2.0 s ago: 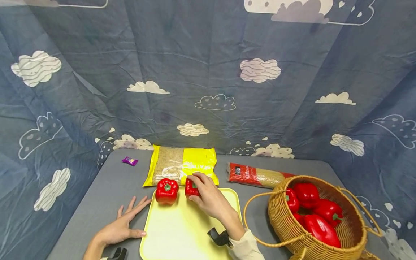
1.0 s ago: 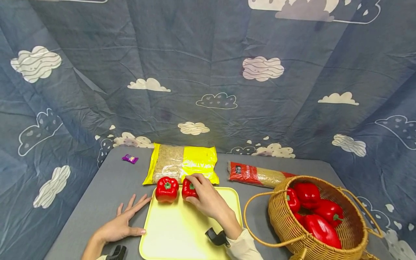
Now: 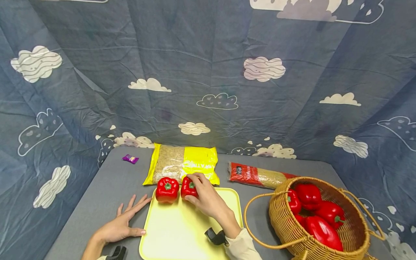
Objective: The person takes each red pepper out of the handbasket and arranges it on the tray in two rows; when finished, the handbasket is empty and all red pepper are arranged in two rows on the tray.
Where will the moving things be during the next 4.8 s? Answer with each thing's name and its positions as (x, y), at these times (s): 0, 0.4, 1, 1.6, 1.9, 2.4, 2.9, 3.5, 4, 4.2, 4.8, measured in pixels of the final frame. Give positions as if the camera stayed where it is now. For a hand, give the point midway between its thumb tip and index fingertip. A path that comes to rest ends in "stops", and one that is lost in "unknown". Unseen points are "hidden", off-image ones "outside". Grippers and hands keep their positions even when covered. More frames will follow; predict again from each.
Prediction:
right hand: (192, 185) (191, 186) (191, 186) (191, 186) (192, 186) (197, 187) (208, 190) (239, 189) (265, 189) (273, 191) (302, 199)

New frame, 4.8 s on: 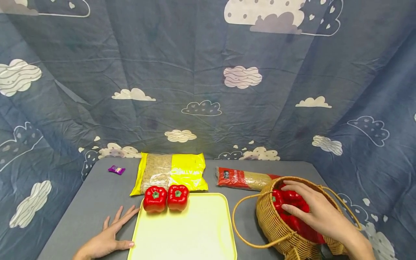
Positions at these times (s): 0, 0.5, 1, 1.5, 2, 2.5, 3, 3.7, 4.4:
right hand: (285, 196) (292, 195) (292, 194) (285, 197) (284, 199) (289, 198) (289, 198) (289, 195) (294, 192)

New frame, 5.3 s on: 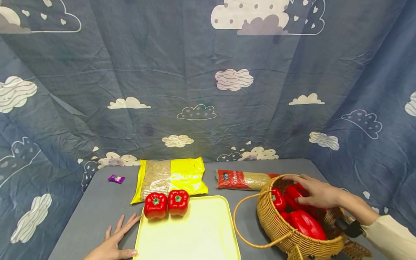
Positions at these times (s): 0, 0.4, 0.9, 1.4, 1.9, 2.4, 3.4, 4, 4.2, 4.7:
red bell pepper: (297, 196) (298, 195) (300, 191) (291, 177) (278, 172) (262, 170) (231, 177) (218, 182) (214, 184) (207, 191)
right hand: (292, 189) (294, 190) (297, 186) (290, 173) (279, 169) (263, 168) (235, 174) (217, 182) (214, 187) (208, 192)

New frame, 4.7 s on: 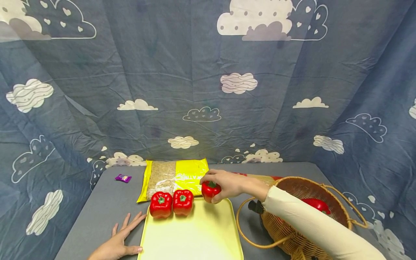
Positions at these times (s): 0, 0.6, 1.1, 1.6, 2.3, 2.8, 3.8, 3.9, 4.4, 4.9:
red bell pepper: (211, 191) (206, 195) (205, 199) (203, 202) stops
right hand: (212, 191) (209, 196) (207, 199) (205, 202) (204, 205) (203, 202) (214, 190) (216, 190) (235, 196) (265, 201)

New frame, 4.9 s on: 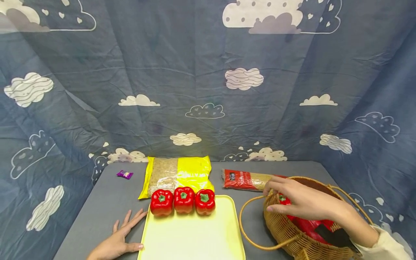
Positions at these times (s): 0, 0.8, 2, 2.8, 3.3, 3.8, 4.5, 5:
red bell pepper: (311, 227) (311, 227) (311, 227) (318, 230) (319, 226) (318, 214) (307, 193) (292, 183)
right hand: (270, 203) (303, 202) (306, 214) (307, 221) (309, 213) (308, 197) (297, 178) (282, 173)

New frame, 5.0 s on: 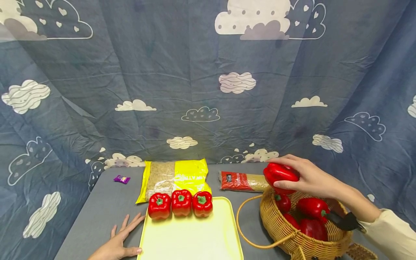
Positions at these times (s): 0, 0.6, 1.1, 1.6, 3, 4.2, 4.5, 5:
red bell pepper: (282, 178) (268, 177) (255, 175) (243, 176) (228, 192) (225, 197) stops
right hand: (276, 172) (265, 176) (251, 174) (238, 177) (228, 193) (226, 198) (224, 198) (222, 198)

